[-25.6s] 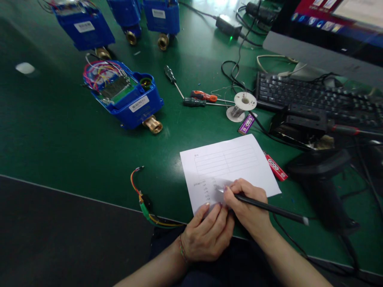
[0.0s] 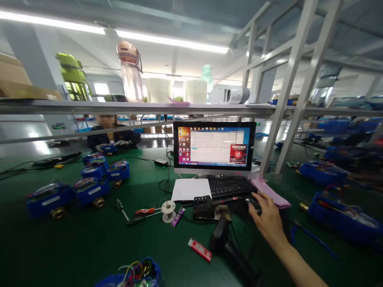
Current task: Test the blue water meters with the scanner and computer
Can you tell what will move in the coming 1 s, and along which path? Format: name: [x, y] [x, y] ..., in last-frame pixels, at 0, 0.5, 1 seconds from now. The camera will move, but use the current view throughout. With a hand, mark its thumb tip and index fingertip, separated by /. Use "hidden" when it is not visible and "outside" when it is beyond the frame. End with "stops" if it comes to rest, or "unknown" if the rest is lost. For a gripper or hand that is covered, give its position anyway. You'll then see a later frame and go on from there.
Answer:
red lighter: [200, 250] [194, 243] outside
black computer mouse: [254, 205] [253, 213] [253, 213]
right hand: [251, 204]/[252, 194] [200, 255]/[195, 247] outside

